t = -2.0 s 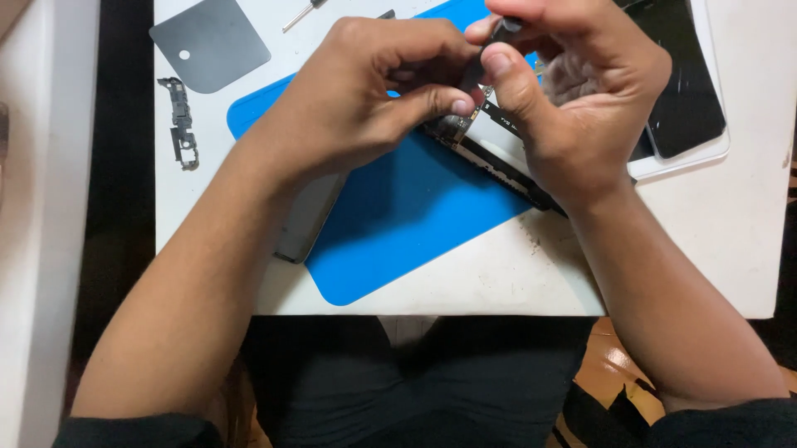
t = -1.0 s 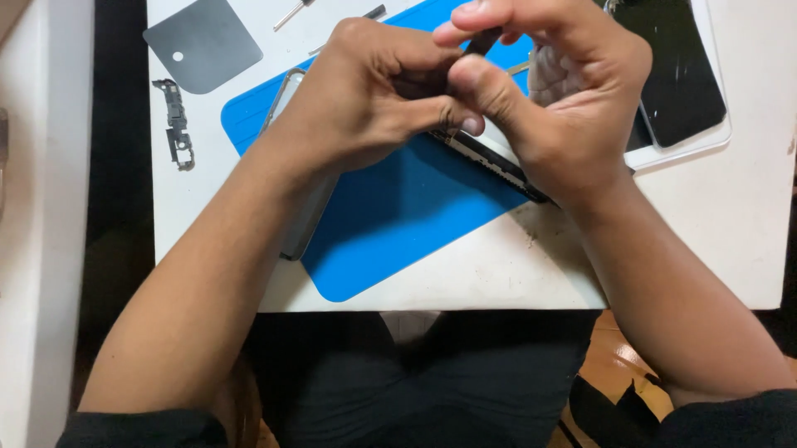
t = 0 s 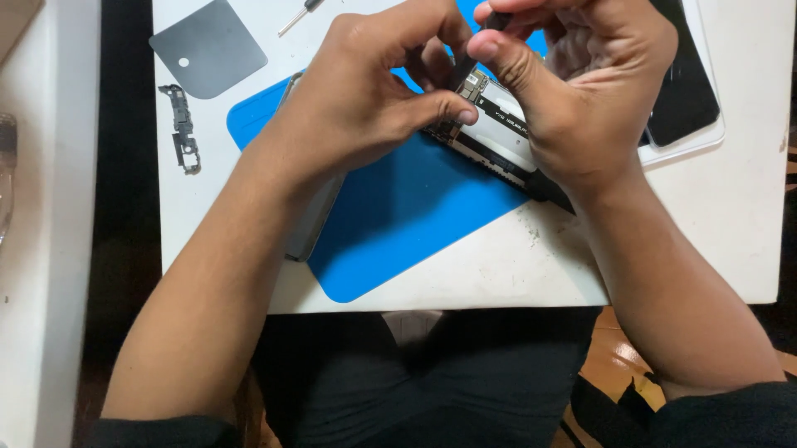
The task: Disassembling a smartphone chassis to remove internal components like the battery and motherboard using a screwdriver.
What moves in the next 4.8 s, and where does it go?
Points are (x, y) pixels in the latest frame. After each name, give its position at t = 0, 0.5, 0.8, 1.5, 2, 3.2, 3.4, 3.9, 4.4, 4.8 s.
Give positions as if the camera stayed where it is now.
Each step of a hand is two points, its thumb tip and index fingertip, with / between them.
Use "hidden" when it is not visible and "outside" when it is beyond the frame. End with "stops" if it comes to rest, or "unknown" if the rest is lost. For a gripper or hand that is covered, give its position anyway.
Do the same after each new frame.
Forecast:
black precision screwdriver: (473, 52) (474, 52) (468, 53) (468, 67) (486, 53) (477, 58) (474, 60) (473, 42) (465, 46) (438, 45)
open smartphone chassis with motherboard: (498, 128) (498, 128) (498, 128) (498, 128) (498, 128) (498, 128) (498, 128) (498, 128) (486, 125) (480, 128)
left hand: (482, 116)/(453, 73) (483, 110)/(449, 97) (488, 124)/(435, 85) (488, 107)/(473, 77) (505, 124)/(460, 89) (489, 113)/(455, 85) (490, 112)/(464, 76) (482, 95)/(466, 29) (464, 70)/outside (464, 82)/outside
right hand: (470, 31)/(500, 18) (460, 77)/(484, 18) (463, 45)/(474, 21) (477, 50)/(480, 41) (461, 67)/(488, 25) (480, 51)/(484, 5) (488, 46)/(486, 4) (536, 32)/(520, 8) (446, 147)/(420, 87) (454, 157)/(423, 102)

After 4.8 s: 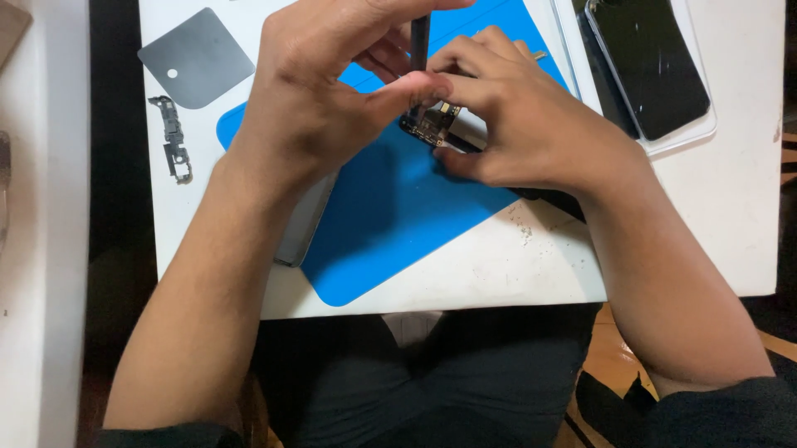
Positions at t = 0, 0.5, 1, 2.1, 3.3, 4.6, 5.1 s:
black precision screwdriver: (420, 47) (438, 60) (427, 89) outside (353, 155) (405, 182) (408, 173)
open smartphone chassis with motherboard: (467, 128) (467, 130) (465, 134) (464, 128) (456, 162) (504, 171) (504, 171)
left hand: (448, 84)/outside (444, 85)/(475, 16) (466, 92)/(481, 28) outside (403, 182)/(375, 152) (395, 193)/(401, 187) (411, 191)/(390, 192)
right hand: (443, 157)/(410, 104) (447, 149)/(451, 111) (437, 152)/(445, 124) (432, 161)/(421, 90) (443, 198)/(435, 167) (403, 210)/(433, 190) (432, 201)/(413, 178)

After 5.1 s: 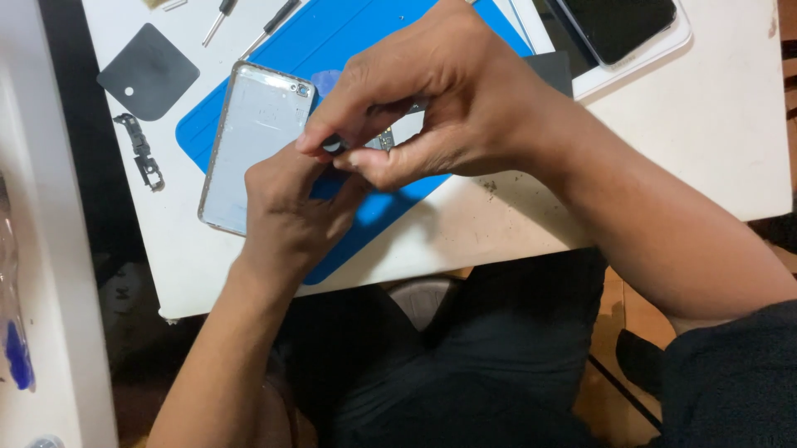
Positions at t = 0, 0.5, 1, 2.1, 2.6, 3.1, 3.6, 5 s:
black precision screwdriver: (335, 144) (332, 144) (332, 139) (323, 147) (322, 142) (316, 158) (304, 155) (256, 101)
left hand: (363, 164)/(339, 168) (343, 161)/(352, 159) (356, 165)/(337, 155) (338, 172)/(341, 170) (346, 166)/(348, 168) (348, 167)/(356, 147) (345, 172)/(349, 148) (314, 120)/(288, 105)
right hand: (338, 165)/(309, 145) (324, 155)/(292, 153) (309, 170)/(284, 142) (369, 142)/(295, 157) (351, 141)/(298, 145) (329, 176)/(298, 150) (315, 166)/(288, 148) (344, 98)/(322, 92)

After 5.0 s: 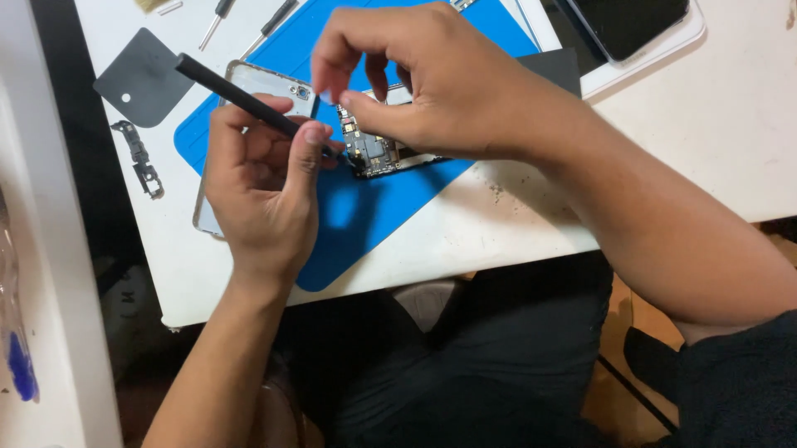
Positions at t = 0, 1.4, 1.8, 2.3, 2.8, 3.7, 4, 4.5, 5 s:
black precision screwdriver: (255, 107) (297, 135) (300, 133) (346, 174) (308, 160) (322, 163) stops
open smartphone chassis with motherboard: (396, 139) (393, 136) (394, 136) (394, 135) (407, 130) stops
left hand: (315, 125)/(288, 110) (341, 152)/(315, 113) (347, 153)/(320, 111) (351, 174)/(384, 152) (347, 174)/(260, 110) (356, 176)/(289, 134) stops
right hand: (346, 102)/(323, 96) (385, 161)/(388, 154) (383, 163)/(381, 156) (374, 72)/(339, 85) (398, 180)/(332, 92) (390, 175)/(337, 93) stops

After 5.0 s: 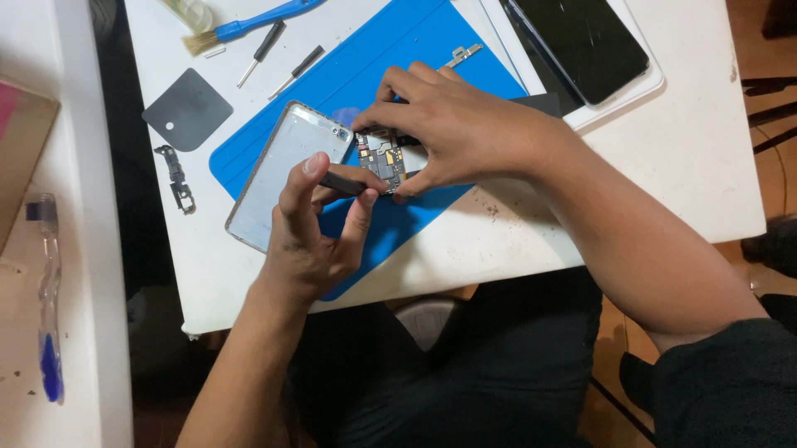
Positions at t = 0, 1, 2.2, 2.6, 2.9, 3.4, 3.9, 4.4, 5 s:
black precision screwdriver: (344, 184) (338, 182) (299, 153) (302, 156) (304, 156) stops
left hand: (367, 198)/(324, 160) (367, 195)/(312, 158) (336, 163)/(248, 117) (338, 164)/(255, 117) (340, 165)/(259, 117) (341, 164)/(260, 119) (341, 169)/(263, 124) stops
right hand: (398, 195)/(353, 127) (401, 198)/(354, 127) (416, 198)/(367, 119) stops

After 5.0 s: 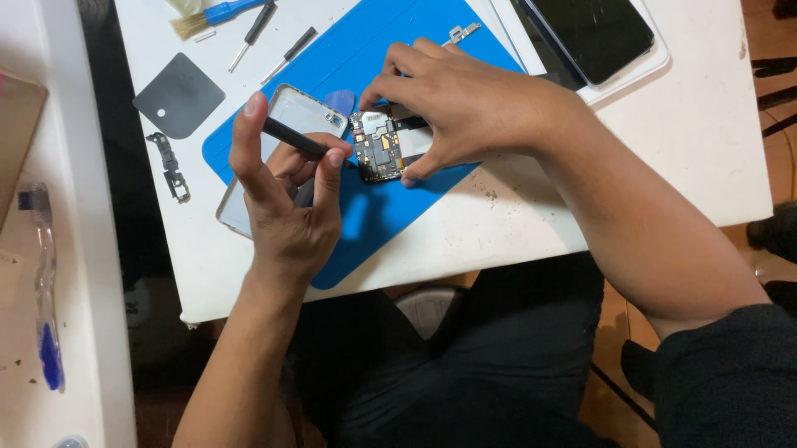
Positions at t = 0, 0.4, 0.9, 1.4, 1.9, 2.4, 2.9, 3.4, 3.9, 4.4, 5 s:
black precision screwdriver: (303, 143) (306, 145) (317, 150) (311, 153) (312, 154) (324, 156) (285, 143) (313, 153) (330, 158) stops
left hand: (337, 153)/(259, 106) (337, 156)/(264, 107) (343, 167)/(287, 111) (340, 169)/(277, 113) (344, 172)/(278, 115) (348, 175)/(297, 117) (322, 157)/(221, 122) (344, 171)/(280, 138) (350, 175)/(307, 148) (349, 174)/(300, 148) (348, 172)/(305, 144)

